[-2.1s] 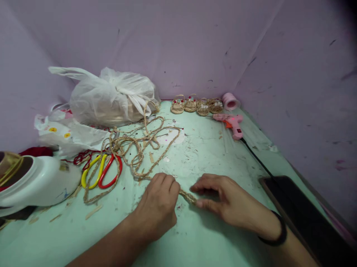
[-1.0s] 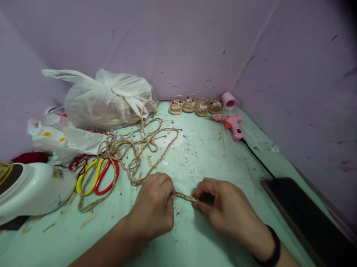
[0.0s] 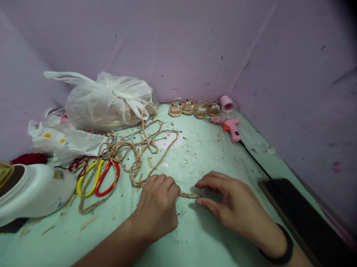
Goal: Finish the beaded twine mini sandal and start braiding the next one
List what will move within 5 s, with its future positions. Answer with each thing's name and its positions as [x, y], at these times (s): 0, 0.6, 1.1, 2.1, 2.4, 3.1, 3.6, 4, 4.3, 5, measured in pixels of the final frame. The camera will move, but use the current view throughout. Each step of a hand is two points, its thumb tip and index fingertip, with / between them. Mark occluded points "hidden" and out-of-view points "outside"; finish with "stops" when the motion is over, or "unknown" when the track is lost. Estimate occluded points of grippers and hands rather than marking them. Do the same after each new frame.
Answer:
braided jute twine: [185, 195] [184, 192] [185, 194] [189, 189] [185, 195] [180, 198] [180, 188] [173, 185] [166, 186] [177, 204]
left hand: [170, 197]/[178, 198] [176, 195]/[180, 199] [176, 194]/[182, 197] [183, 196]/[194, 182] [186, 197]/[194, 194] [177, 195]/[182, 200] [171, 185]/[178, 182] [162, 187]/[161, 199] [175, 198]/[179, 200] [171, 207]/[178, 213]
right hand: [198, 199]/[196, 190] [194, 195]/[186, 198] [193, 193]/[189, 197] [190, 191]/[192, 198] [186, 195]/[189, 205] [180, 200]/[182, 202] [183, 191]/[185, 193] [186, 188]/[188, 190] [186, 193]/[188, 194] [175, 208]/[178, 209]

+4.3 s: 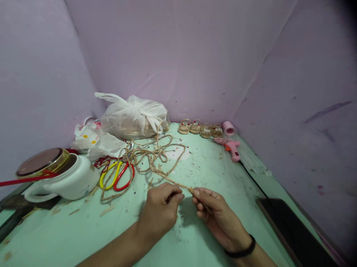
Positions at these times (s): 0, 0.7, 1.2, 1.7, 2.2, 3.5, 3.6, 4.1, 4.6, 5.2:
braided jute twine: [176, 184] [184, 200] [179, 207] [183, 204] [179, 208] [180, 205] [181, 203] [178, 201] [179, 203] [181, 208]
left hand: [182, 196]/[185, 199] [179, 202]/[183, 209] [175, 208]/[179, 213] [178, 205]/[185, 212] [184, 201]/[176, 217] [180, 200]/[173, 211] [179, 207]/[177, 215] [175, 200]/[176, 208] [179, 204]/[180, 212] [176, 207]/[174, 217]
right hand: [192, 190]/[193, 194] [182, 201]/[184, 205] [182, 209]/[181, 219] [183, 204]/[184, 213] [181, 210]/[178, 220] [187, 205]/[181, 208] [186, 206]/[181, 209] [187, 204]/[180, 201] [184, 204]/[180, 207] [183, 206]/[182, 209]

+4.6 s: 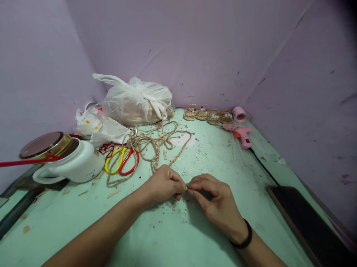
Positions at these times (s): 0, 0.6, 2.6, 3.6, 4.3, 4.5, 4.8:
braided jute twine: [186, 188] [187, 193] [178, 173] [177, 169] stops
pink hot glue gun: [242, 133] [242, 133] hidden [223, 181] [212, 182] stops
left hand: [185, 189]/[187, 197] [182, 192]/[180, 201] [170, 174]/[171, 184] [171, 171]/[172, 179] stops

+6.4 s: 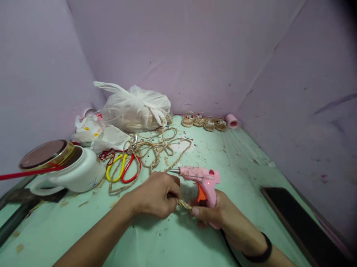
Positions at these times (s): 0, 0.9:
braided jute twine: [182, 203] [189, 184]
pink hot glue gun: [204, 180] [216, 177]
left hand: [170, 202]/[176, 210] [202, 195]/[200, 200]
right hand: [190, 210]/[191, 204] [194, 192]/[196, 201]

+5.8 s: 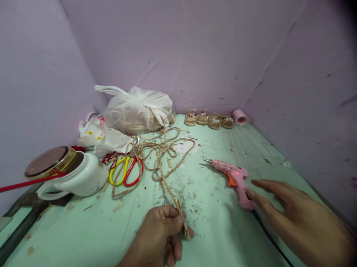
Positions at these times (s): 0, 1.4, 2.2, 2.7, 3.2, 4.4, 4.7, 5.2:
braided jute twine: [173, 197] [197, 200] [198, 201] [197, 203] [199, 206] stops
left hand: [190, 212]/[182, 222] [194, 195]/[197, 201] [195, 199]/[195, 204] [191, 199]/[194, 208] [193, 205]/[196, 212] [192, 206]/[195, 211] [192, 206]/[196, 210] [191, 214]/[195, 220]
right hand: [244, 191]/[244, 183] [212, 202]/[203, 203] [209, 207]/[204, 207] [207, 204]/[203, 205] [212, 211]/[206, 214] [205, 208]/[202, 210] [205, 207]/[202, 211] [210, 213]/[204, 218]

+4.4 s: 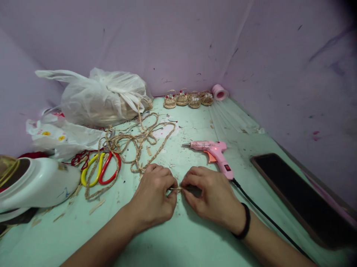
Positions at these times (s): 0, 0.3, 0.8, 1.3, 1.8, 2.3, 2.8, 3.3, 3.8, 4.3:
braided jute twine: [178, 189] [177, 189] [179, 190] [179, 191] [181, 190] [182, 190] [176, 188] [170, 172] [156, 184] [159, 181]
left hand: [173, 190]/[177, 194] [172, 190]/[177, 193] [172, 198]/[176, 203] [175, 193]/[178, 196] [174, 191]/[178, 196] [174, 190]/[179, 198] [165, 175]/[171, 169] [180, 199]/[180, 193] [167, 187]/[167, 185] [164, 183]/[168, 182]
right hand: [185, 189]/[183, 191] [186, 188]/[183, 192] [191, 193]/[186, 199] [191, 193]/[187, 198] [194, 192]/[189, 196] [193, 191]/[189, 194] [209, 196]/[204, 201] [194, 199]/[193, 199] [179, 204]/[178, 197] [177, 200]/[184, 199]

